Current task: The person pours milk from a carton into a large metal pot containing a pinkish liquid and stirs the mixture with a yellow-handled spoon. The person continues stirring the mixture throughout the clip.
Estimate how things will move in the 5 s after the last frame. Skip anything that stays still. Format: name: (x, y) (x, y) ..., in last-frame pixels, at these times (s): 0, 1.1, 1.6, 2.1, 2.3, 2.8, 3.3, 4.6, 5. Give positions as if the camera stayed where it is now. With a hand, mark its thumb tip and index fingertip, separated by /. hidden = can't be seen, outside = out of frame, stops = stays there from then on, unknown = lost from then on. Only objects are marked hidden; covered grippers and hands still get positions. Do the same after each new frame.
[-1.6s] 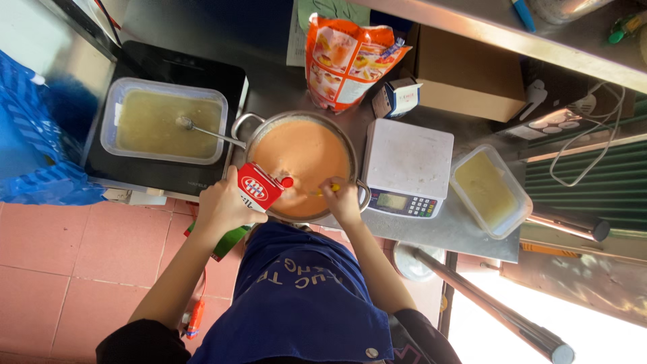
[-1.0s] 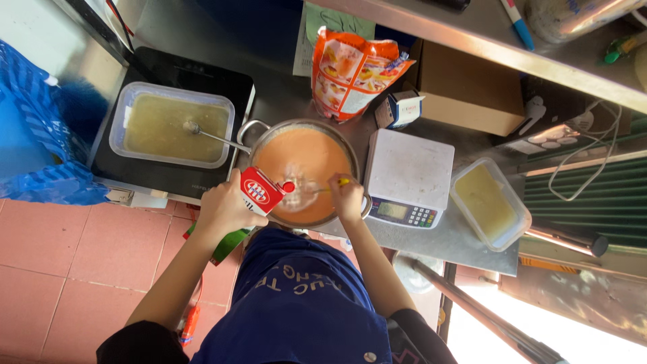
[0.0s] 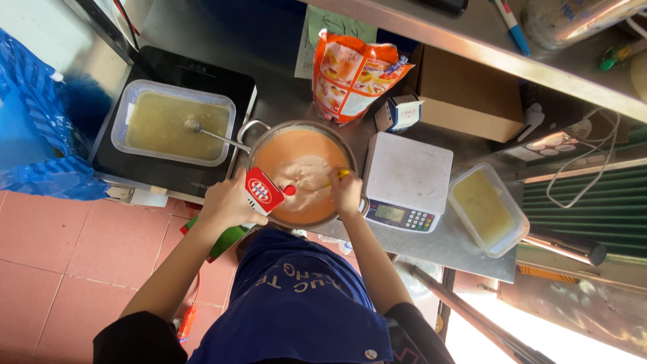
red and green milk carton: (237, 214) (236, 209) (234, 209) (231, 208) (227, 208) (227, 207) (226, 208) hidden (255, 171)
yellow-handled spoon: (330, 183) (324, 173) (314, 169) (312, 160) (314, 152) (314, 148) (312, 148) (296, 157) (323, 171)
left hand: (261, 220)/(242, 179) (261, 217)/(239, 175) (258, 218)/(239, 176) (257, 216)/(236, 176) (254, 216)/(233, 175) (254, 216)/(233, 176) (253, 215)/(233, 174) (301, 180)/(298, 138) (320, 167)/(321, 125)
right hand: (332, 166)/(332, 179) (329, 165)/(328, 168) (315, 162)/(315, 166) (309, 151)/(309, 156) (315, 141)/(314, 147) (315, 135)/(315, 142) (312, 137)/(311, 141) (290, 159)/(292, 154) (336, 176)/(336, 159)

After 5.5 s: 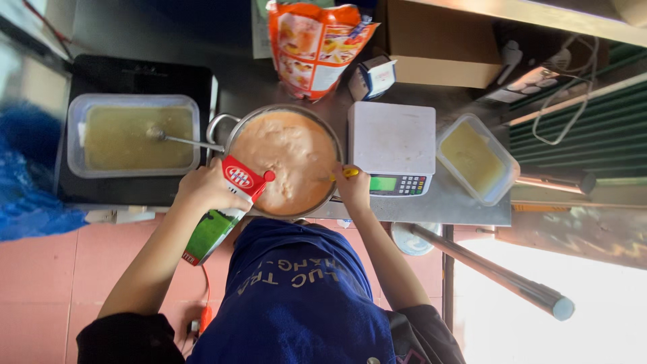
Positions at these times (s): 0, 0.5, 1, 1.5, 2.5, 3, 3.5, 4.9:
red and green milk carton: (221, 208) (220, 217) (216, 219) (217, 220) (216, 225) (215, 221) (214, 218) (221, 226)
yellow-handled spoon: (337, 177) (308, 180) (301, 180) (305, 172) (302, 167) (301, 164) (307, 157) (323, 134)
left hand: (246, 210)/(218, 167) (248, 220)/(215, 181) (248, 221)/(214, 184) (248, 221)/(214, 185) (249, 222)/(216, 189) (245, 221)/(211, 187) (246, 219)/(210, 182) (251, 223)/(211, 191)
right hand: (336, 164)/(337, 167) (308, 172)/(309, 176) (301, 169)/(303, 170) (302, 164)/(304, 166) (298, 157)/(299, 161) (301, 151)/(305, 154) (305, 142)/(306, 150) (318, 118)/(321, 126)

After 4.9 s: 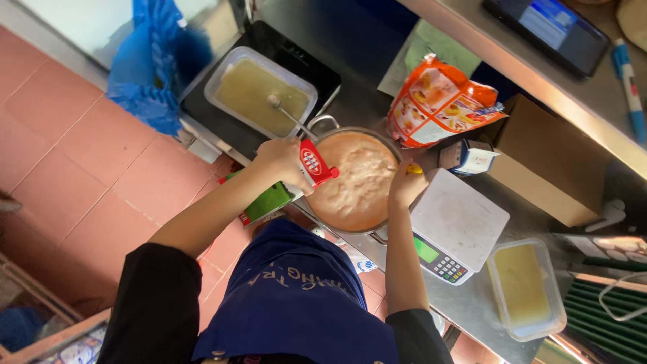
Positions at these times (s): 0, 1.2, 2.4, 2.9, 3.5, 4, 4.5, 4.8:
red and green milk carton: (280, 182) (277, 174) (273, 167) (278, 166) (290, 158) (295, 153) (302, 149) (302, 150)
yellow-handled spoon: (400, 170) (373, 154) (356, 175) (356, 181) (366, 187) (370, 189) stops
left hand: (305, 196)/(291, 151) (304, 191)/(289, 147) (301, 187)/(293, 144) (302, 188)/(297, 153) (314, 183)/(308, 152) (319, 179)/(314, 156) (327, 179)/(319, 150) (328, 180)/(321, 150)
right hand: (406, 154)/(403, 163) (378, 145)/(378, 148) (359, 167)/(357, 172) (361, 172)/(360, 176) (371, 176)/(368, 182) stops

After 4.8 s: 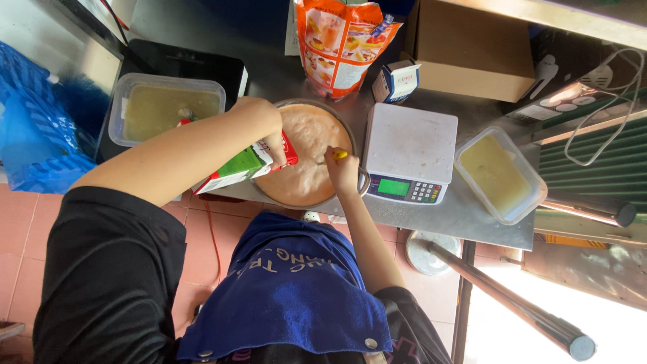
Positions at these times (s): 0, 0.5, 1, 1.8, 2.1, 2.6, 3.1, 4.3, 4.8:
red and green milk carton: (239, 156) (236, 154) (234, 152) (229, 157) (228, 160) (225, 162) (225, 165) (229, 179) (226, 190)
yellow-handled spoon: (329, 159) (328, 158) (324, 158) (320, 172) (328, 167) (329, 130) (350, 152) (334, 175) (325, 168)
left hand: (277, 170)/(258, 146) (272, 169)/(254, 146) (269, 168)/(251, 145) (261, 174)/(245, 156) (262, 174)/(246, 152) (260, 172)/(242, 153) (257, 175)/(235, 152) (255, 186)/(243, 156) (248, 190)/(234, 154)
right hand: (324, 147)/(326, 151) (324, 146)/(326, 151) (320, 147)/(320, 150) (317, 158)/(316, 163) (322, 156)/(324, 160) (332, 149)/(326, 141) (346, 164)/(347, 163) (344, 167)/(339, 174) (327, 177)/(327, 175)

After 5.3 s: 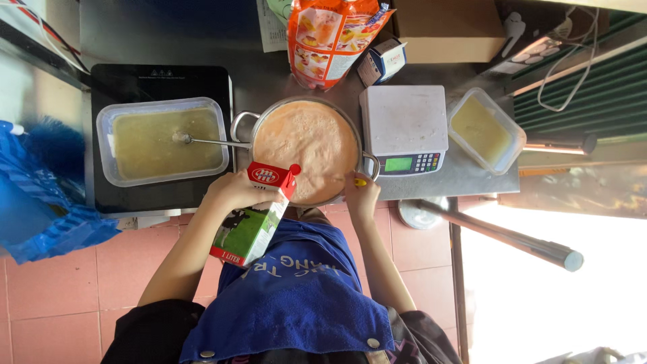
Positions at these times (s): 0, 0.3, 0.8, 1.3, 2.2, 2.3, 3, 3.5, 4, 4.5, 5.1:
red and green milk carton: (254, 213) (249, 210) (261, 196) (263, 191) (258, 191) (258, 190) (252, 196) (253, 202) (260, 209) stops
yellow-handled spoon: (346, 180) (337, 176) (331, 180) (333, 181) (352, 172) (350, 162) (321, 185) (337, 170) (353, 158) (345, 138) (337, 136)
left hand: (280, 203)/(262, 184) (280, 186)/(257, 198) (301, 188)/(269, 157) (300, 185)/(268, 159) (295, 179)/(262, 157) (294, 178)/(265, 164) (285, 173)/(263, 168) (278, 177)/(262, 186) (288, 184)/(271, 181) (289, 190)/(268, 190) (290, 196)/(264, 182)
right hand: (345, 172)/(344, 173) (342, 171)/(338, 173) (336, 175)/(332, 178) (337, 176)/(335, 179) (350, 166)/(351, 166) (348, 170)/(350, 169) (327, 174)/(321, 180) (345, 171)/(340, 170) (362, 150)/(358, 157) (351, 126)/(348, 130) (336, 124)/(333, 130)

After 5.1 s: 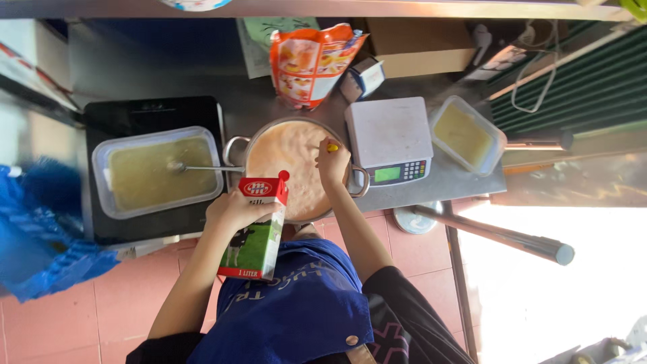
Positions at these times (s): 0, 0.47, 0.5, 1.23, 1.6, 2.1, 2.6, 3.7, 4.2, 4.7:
yellow-handled spoon: (322, 148) (316, 149) (314, 148) (316, 159) (312, 152) (343, 153) (313, 143) (328, 151) stops
left hand: (279, 211)/(253, 199) (273, 217)/(234, 201) (273, 217)/(234, 201) (279, 217)/(242, 180) (281, 216)/(245, 183) (284, 215)/(248, 187) (281, 219)/(247, 192) (276, 215)/(238, 190) stops
right hand: (321, 136)/(318, 142) (313, 138)/(310, 144) (313, 136)/(310, 143) (310, 147)/(308, 154) (310, 142)/(308, 147) (351, 142)/(350, 154) (308, 137)/(310, 139) (333, 145)/(331, 149) (331, 140)/(327, 148) (327, 141)/(325, 147)

